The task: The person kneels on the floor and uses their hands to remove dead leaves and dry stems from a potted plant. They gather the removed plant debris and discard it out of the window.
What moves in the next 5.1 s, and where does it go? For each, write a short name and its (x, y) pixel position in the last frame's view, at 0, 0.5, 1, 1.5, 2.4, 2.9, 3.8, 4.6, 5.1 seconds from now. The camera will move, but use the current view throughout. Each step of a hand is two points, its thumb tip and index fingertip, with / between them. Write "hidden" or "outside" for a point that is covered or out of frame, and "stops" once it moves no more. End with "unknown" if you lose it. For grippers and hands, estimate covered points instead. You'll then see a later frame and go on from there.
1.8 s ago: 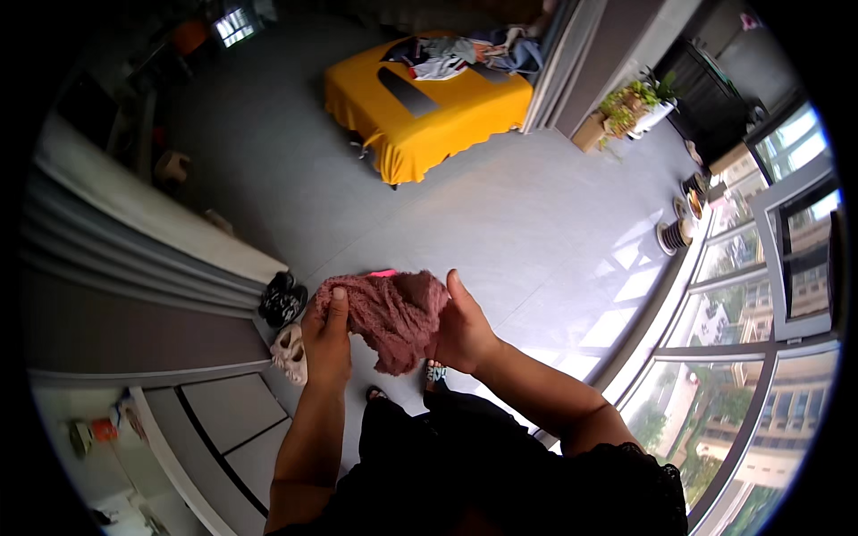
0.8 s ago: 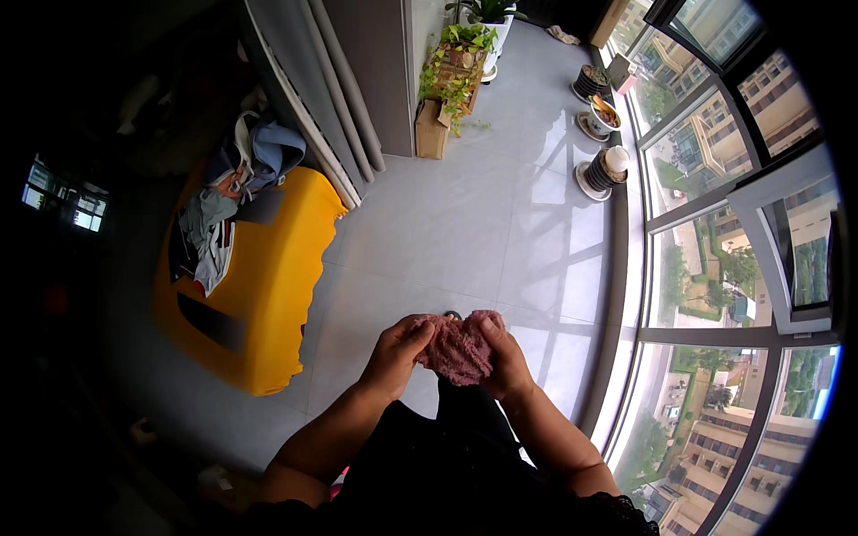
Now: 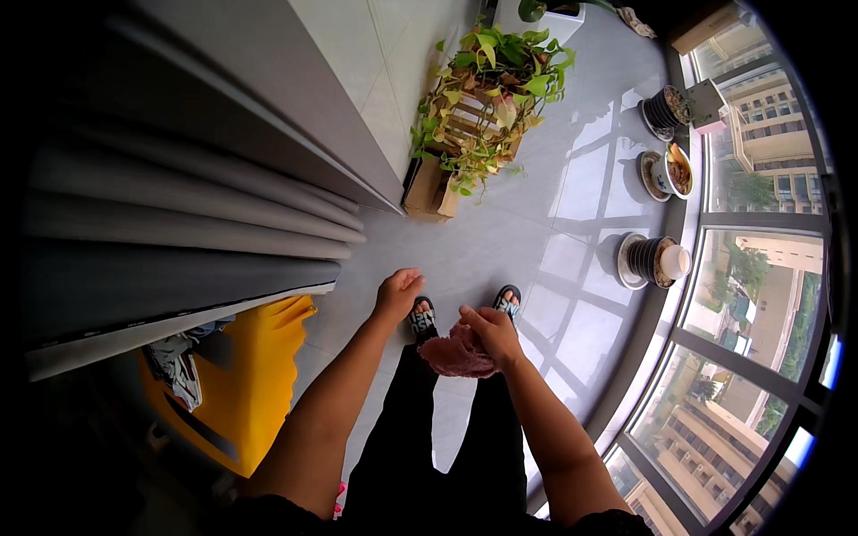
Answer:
pink cleaning cloth: (459, 354) (463, 234) (456, 239) (450, 271) (432, 333) (429, 327) (431, 325) (409, 320) (420, 314)
brown cardboard box: (432, 189) (435, 192) (433, 195) (431, 219) (390, 290) (386, 291) (394, 282) (396, 269) (375, 255)
left hand: (421, 278)/(418, 271) (431, 201)/(414, 178) (430, 210)/(408, 189) (419, 256)/(402, 229) (383, 338)/(360, 296) (352, 305)/(348, 316) (398, 328)/(368, 290) (398, 307)/(383, 265) (383, 279)/(343, 260)
right hand: (466, 307)/(465, 326) (452, 200)/(474, 198) (459, 204)/(463, 209) (450, 237)/(454, 242) (425, 307)/(443, 278) (422, 308)/(421, 273) (425, 305)/(412, 286) (399, 294)/(416, 263) (422, 276)/(427, 272)

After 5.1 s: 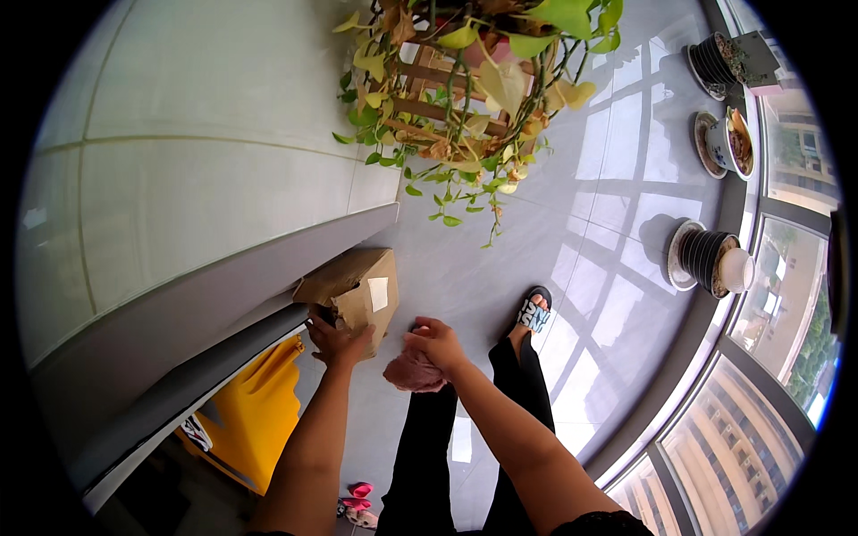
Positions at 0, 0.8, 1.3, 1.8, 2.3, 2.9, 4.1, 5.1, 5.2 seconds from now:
pink cleaning cloth: (414, 371) (628, 357) (584, 249) (586, 148) (570, 169) (548, 198) stops
bunch of dead leaves: hidden hidden hidden hidden hidden hidden (566, 157) (571, 127) (575, 129)
left hand: (364, 331)/(309, 316) (632, 320)/(600, 261) (553, 245)/(545, 240) (584, 170)/(573, 157) (574, 175)/(571, 160) (518, 161)/(542, 160) (538, 143)/(564, 132) (532, 109)/(563, 98) (534, 110)/(564, 101)
right hand: (407, 336)/(419, 320) (720, 319)/(669, 294) (648, 211)/(625, 190) (585, 140)/(581, 131) (546, 187)/(519, 170) (526, 121)/(535, 113) (572, 87)/(565, 79) (590, 106)/(581, 99) (589, 125)/(579, 121)

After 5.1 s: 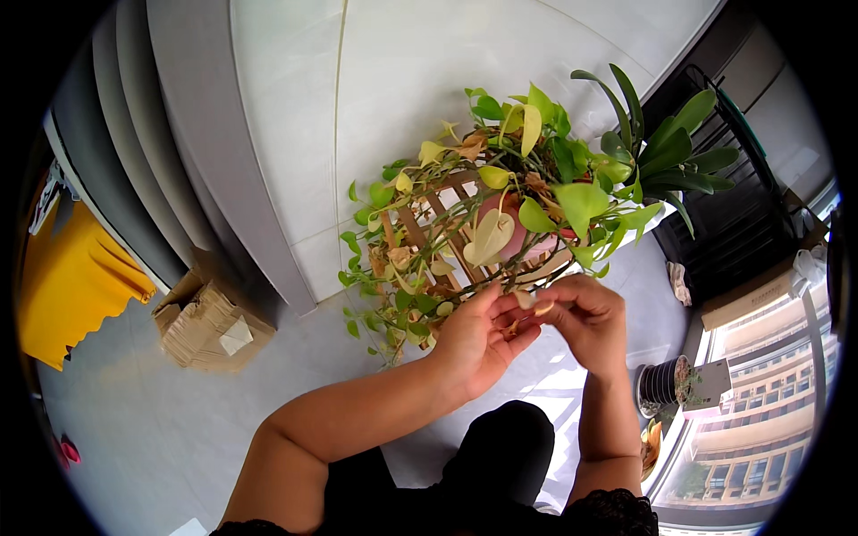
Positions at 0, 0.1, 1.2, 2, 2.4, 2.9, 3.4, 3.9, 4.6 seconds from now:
bunch of dead leaves: (517, 319) (519, 322) (408, 367) (384, 335) (388, 337) (398, 345) (385, 341) (418, 379) (423, 376)
left hand: (500, 281)/(528, 294) (500, 283)/(527, 295) (411, 315)/(423, 328) (379, 284)/(403, 298) (386, 296)/(406, 306) (399, 312)/(420, 311) (381, 308)/(397, 310) (425, 328)/(453, 346) (430, 341)/(438, 360)
right hand: (547, 307)/(544, 294) (534, 323)/(530, 312) (490, 323)/(484, 303) (413, 306)/(390, 281) (469, 293)/(470, 294) (431, 343)/(425, 321) (454, 342)/(440, 313) (450, 376)/(448, 364) (483, 308)/(490, 301)

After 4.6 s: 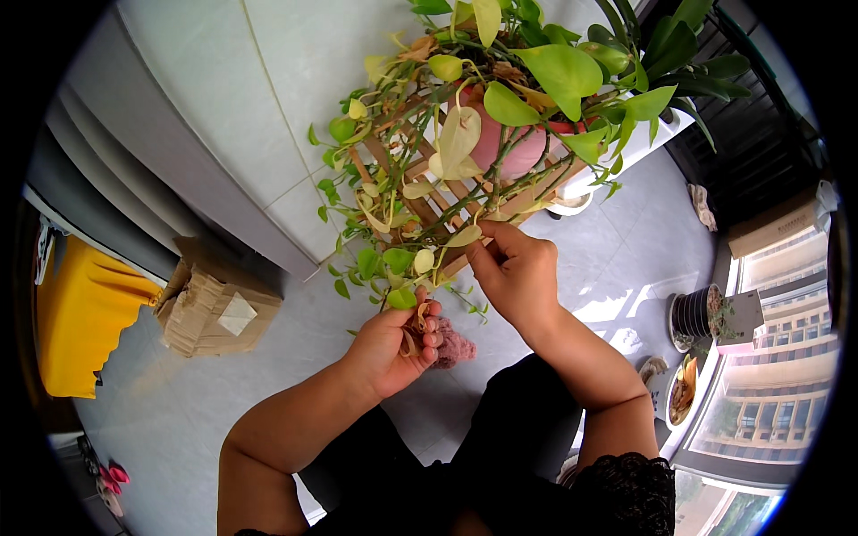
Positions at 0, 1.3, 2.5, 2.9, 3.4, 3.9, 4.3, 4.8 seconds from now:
pothos plant in red pot: (513, 114) (513, 114) (647, 233) (675, 251) (714, 264) (657, 237) stops
wooden slatted plant stand: (442, 190) (444, 216) (553, 280) (572, 289) (579, 290) (564, 267) stops
bunch of dead leaves: (414, 331) (294, 250) (360, 236) (373, 228) (409, 239) (420, 256) (445, 216) (396, 236)
left hand: (417, 289)/(429, 310) (297, 223)/(311, 231) (372, 219)/(370, 225) (382, 218)/(386, 221) (414, 230)/(416, 232) (427, 238)/(428, 243) (457, 198)/(457, 207) (427, 225)/(435, 232)
right hand: (471, 242)/(479, 232) (481, 219)/(477, 222) (582, 286)/(578, 289) (612, 321)/(613, 323) (613, 406)/(618, 401) (410, 325)/(419, 310) (483, 215)/(500, 217) (422, 267)/(419, 262)

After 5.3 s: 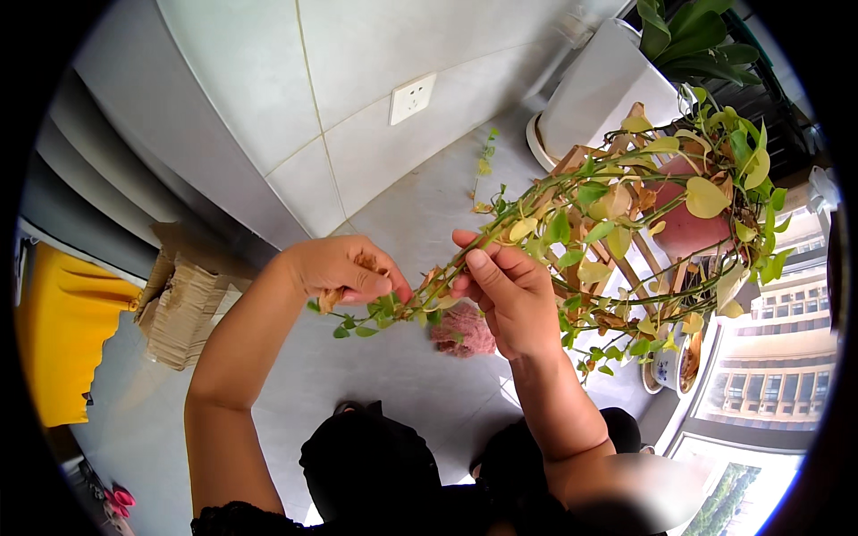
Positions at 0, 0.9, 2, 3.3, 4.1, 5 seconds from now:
bunch of dead leaves: (346, 284) (401, 291) (429, 296) (436, 271) (446, 271) (464, 211)
left hand: (392, 291)/(402, 300) (434, 283)/(430, 288) (430, 263)/(448, 267) (442, 246)/(448, 245) (459, 249)/(455, 250) (481, 211)/(466, 213)
right hand: (478, 253)/(457, 246) (475, 273)/(478, 251) (446, 306)/(438, 283) (532, 224)/(524, 226) (484, 247)/(479, 253) (453, 261)/(450, 259)

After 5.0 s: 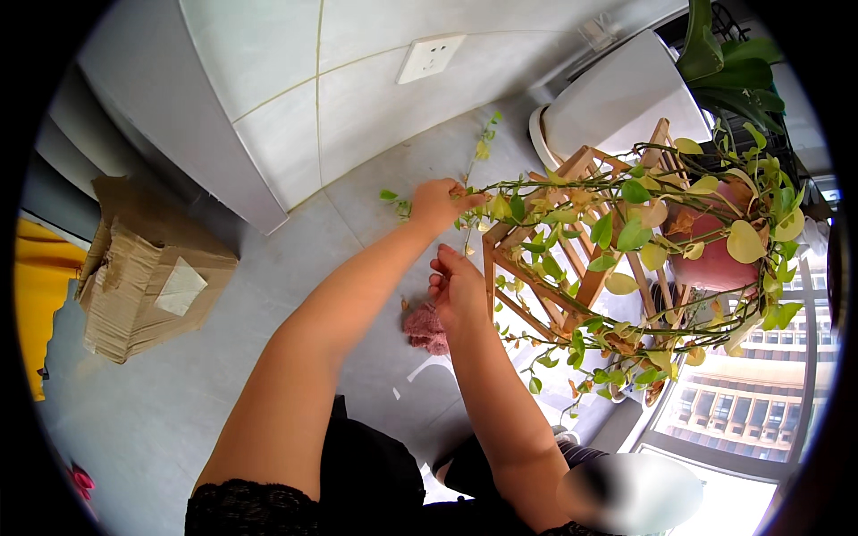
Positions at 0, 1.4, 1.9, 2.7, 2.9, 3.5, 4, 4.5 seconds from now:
bunch of dead leaves: (459, 196) (399, 216) (380, 231) (373, 282) (377, 289) (377, 297) (373, 293) (361, 294)
left hand: (480, 198)/(460, 197) (401, 213)/(392, 213) (392, 205)/(389, 225) (379, 249)/(383, 267) (384, 255)/(387, 275) (390, 265)/(390, 286) (384, 263)/(387, 283) (366, 265)/(372, 279)
right hand: (443, 251)/(439, 248) (462, 227)/(458, 231) (519, 225)/(501, 224) (449, 245)/(445, 248) (458, 239)/(451, 242) (463, 232)/(458, 229) (440, 269)/(435, 272) (400, 297)/(414, 290)

